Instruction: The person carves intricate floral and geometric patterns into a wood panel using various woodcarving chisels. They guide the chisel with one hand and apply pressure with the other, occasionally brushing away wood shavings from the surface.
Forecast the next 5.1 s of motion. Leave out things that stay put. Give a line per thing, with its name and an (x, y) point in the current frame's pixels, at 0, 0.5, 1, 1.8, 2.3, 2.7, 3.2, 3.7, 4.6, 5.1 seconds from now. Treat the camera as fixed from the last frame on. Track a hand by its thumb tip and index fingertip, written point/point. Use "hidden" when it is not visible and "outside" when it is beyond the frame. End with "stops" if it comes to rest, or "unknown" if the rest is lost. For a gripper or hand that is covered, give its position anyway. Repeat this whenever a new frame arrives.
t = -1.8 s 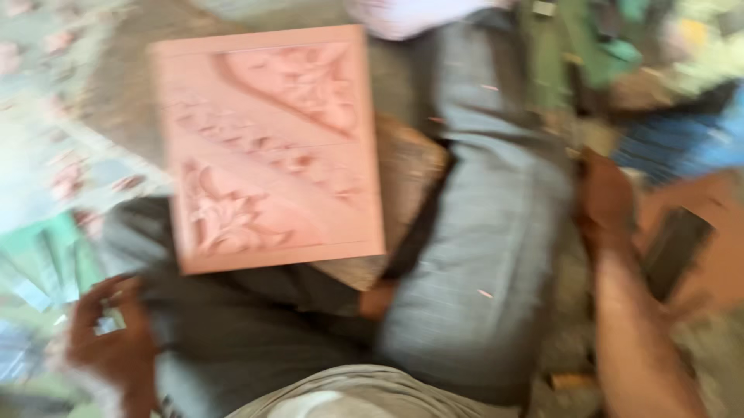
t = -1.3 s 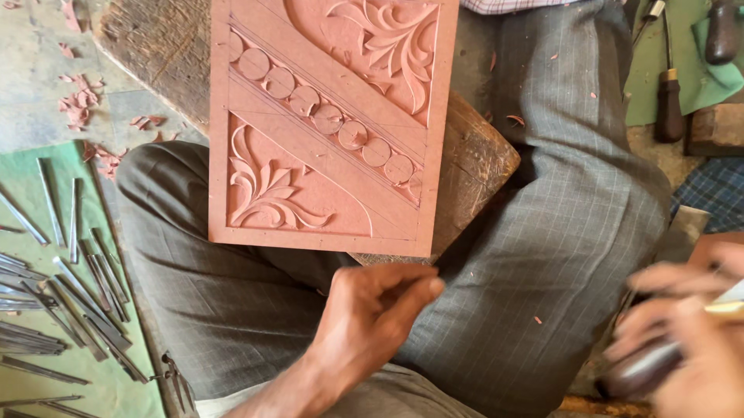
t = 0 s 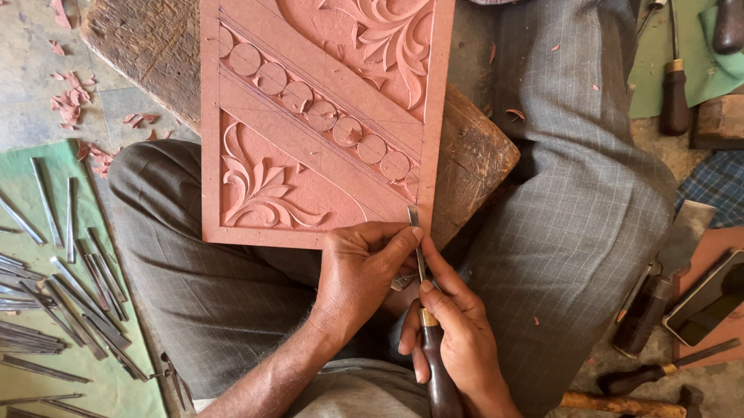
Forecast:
wood-handled chisel with brass ferrule: (429, 319) (430, 319) (421, 311) (436, 321) (434, 318) (424, 315) (434, 311) (434, 306) (430, 317) (435, 305)
left hand: (415, 231)/(421, 236) (416, 230)/(423, 233) (415, 225)/(423, 230) (417, 233)/(424, 233) (416, 229)/(423, 230) (416, 224)/(422, 226) (415, 222)/(422, 228) (414, 218)/(421, 223) stops
right hand: (431, 286)/(421, 239) (433, 285)/(422, 239) (426, 277)/(420, 232) (433, 286)/(423, 239) (435, 282)/(422, 238) (428, 276)/(421, 232) (433, 273)/(421, 229) (432, 269)/(419, 227) (432, 278)/(437, 226) (429, 268)/(417, 223)

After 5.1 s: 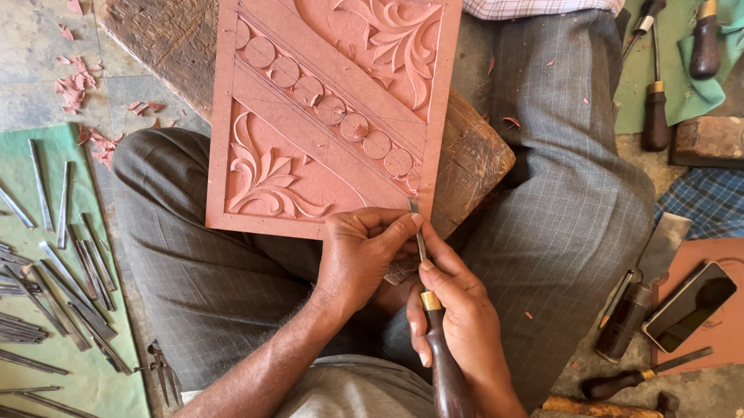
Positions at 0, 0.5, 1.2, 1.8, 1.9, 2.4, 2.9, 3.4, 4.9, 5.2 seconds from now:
wood-handled chisel with brass ferrule: (431, 302) (425, 298) (415, 298) (423, 296) (424, 295) (423, 293) (379, 276) (426, 318) (424, 303) (435, 296)
left hand: (413, 219)/(419, 219) (412, 214)/(418, 219) (416, 222)/(418, 230) (413, 217)/(418, 219) (412, 217)/(418, 218) (408, 215)/(415, 215) (356, 196)/(354, 187) (362, 166)/(285, 95) (422, 227)/(293, 141) (421, 223)/(290, 142)
right hand: (428, 265)/(417, 223) (424, 260)/(417, 222) (417, 257)/(411, 216) (422, 256)/(416, 217) (423, 255)/(416, 216) (421, 252)/(414, 214) (401, 240)/(424, 196) (427, 275)/(434, 226) (421, 260)/(422, 217) (427, 254)/(418, 216)

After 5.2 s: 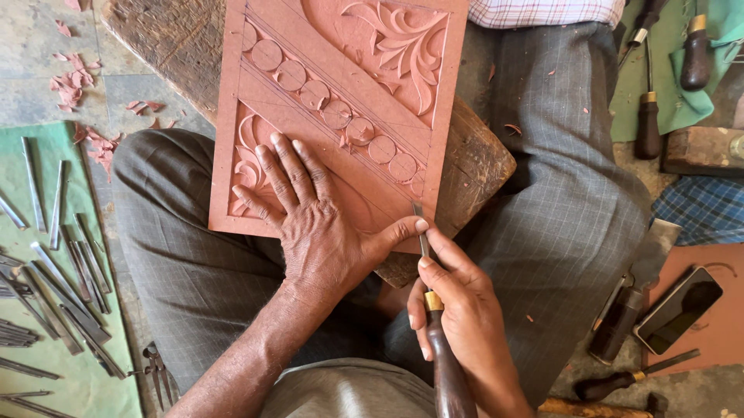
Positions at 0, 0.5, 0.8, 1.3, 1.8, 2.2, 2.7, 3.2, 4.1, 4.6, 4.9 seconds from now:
wood-handled chisel with brass ferrule: (434, 302) (410, 299) (435, 300) (435, 291) (440, 288) (435, 283) (428, 285) (444, 282) (436, 276) (449, 284) (442, 278)
left hand: (420, 229)/(290, 147) (415, 221)/(290, 148) (419, 226)/(292, 146) (417, 218)/(293, 142) (415, 217)/(290, 142) (414, 211)/(289, 137) (413, 211)/(289, 141) (414, 215)/(289, 141) (412, 207)/(290, 139) (420, 216)/(295, 141) (418, 210)/(295, 140)
right hand: (426, 260)/(417, 222) (411, 257)/(412, 214) (427, 260)/(418, 221) (426, 252)/(415, 214) (429, 250)/(414, 212) (424, 245)/(407, 206) (420, 248)/(412, 202) (429, 245)/(410, 206) (422, 239)/(408, 197) (436, 247)/(416, 208) (427, 240)/(412, 199)

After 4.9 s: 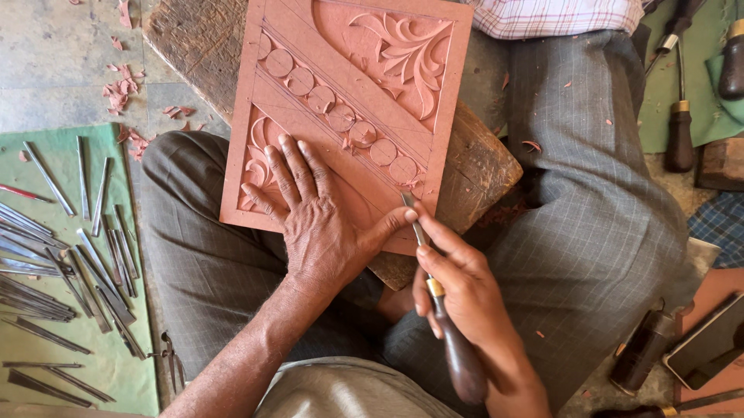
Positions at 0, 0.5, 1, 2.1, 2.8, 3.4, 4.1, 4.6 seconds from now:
left hand: (414, 217)/(294, 145) (414, 223)/(294, 146) (410, 215)/(294, 145) (404, 211)/(290, 148) (402, 225)/(264, 159) (394, 219)/(261, 162) stops
right hand: (421, 249)/(411, 206) (429, 254)/(413, 214) (419, 251)/(413, 208) (420, 247)/(418, 198) (429, 262)/(410, 227) (421, 253)/(401, 220) stops

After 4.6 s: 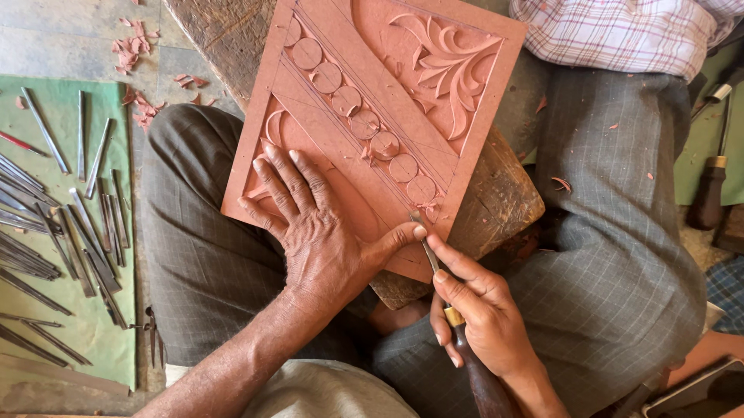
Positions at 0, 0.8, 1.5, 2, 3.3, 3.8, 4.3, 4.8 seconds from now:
wood-handled chisel with brass ferrule: (455, 317) (441, 312) (416, 295) (469, 306) (431, 295) (404, 275) (436, 300) (432, 291)
left hand: (419, 235)/(287, 155) (414, 231)/(289, 156) (400, 210)/(288, 156) (397, 168)/(271, 95) (404, 216)/(276, 133) (387, 193)/(276, 130) (405, 219)/(274, 132) (401, 212)/(273, 131)
right hand: (442, 279)/(424, 239) (432, 273)/(418, 232) (409, 254)/(401, 209) (465, 268)/(463, 211) (418, 259)/(406, 217) (394, 238)/(386, 194) (423, 260)/(409, 220) (418, 253)/(403, 214)

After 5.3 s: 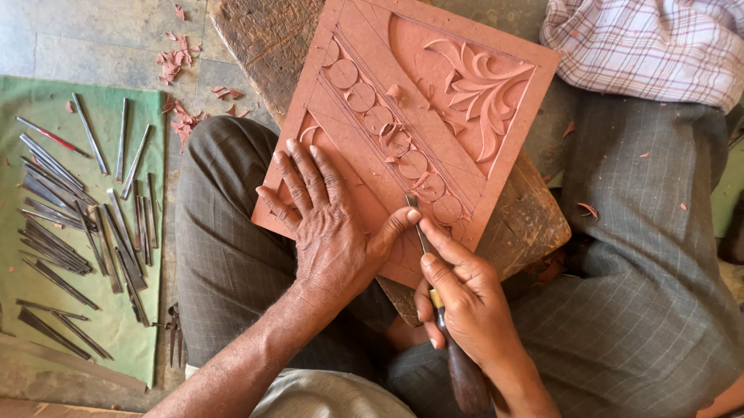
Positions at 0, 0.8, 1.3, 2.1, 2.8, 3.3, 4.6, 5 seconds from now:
wood-handled chisel with brass ferrule: (437, 300) (462, 320) (459, 309) (443, 296) (444, 294) (451, 302) (446, 293) (437, 289)
left hand: (415, 215)/(309, 149) (390, 154)/(254, 95) (426, 227)/(291, 135) (419, 215)/(288, 133) (418, 213)/(286, 134) (419, 218)/(287, 133) (415, 212)/(284, 132) (409, 207)/(285, 130)
right hand: (424, 259)/(415, 216) (447, 281)/(435, 231) (445, 273)/(429, 232) (430, 258)/(417, 216) (432, 257)/(420, 217) (436, 262)/(423, 222) (432, 256)/(418, 215) (423, 250)/(409, 211)

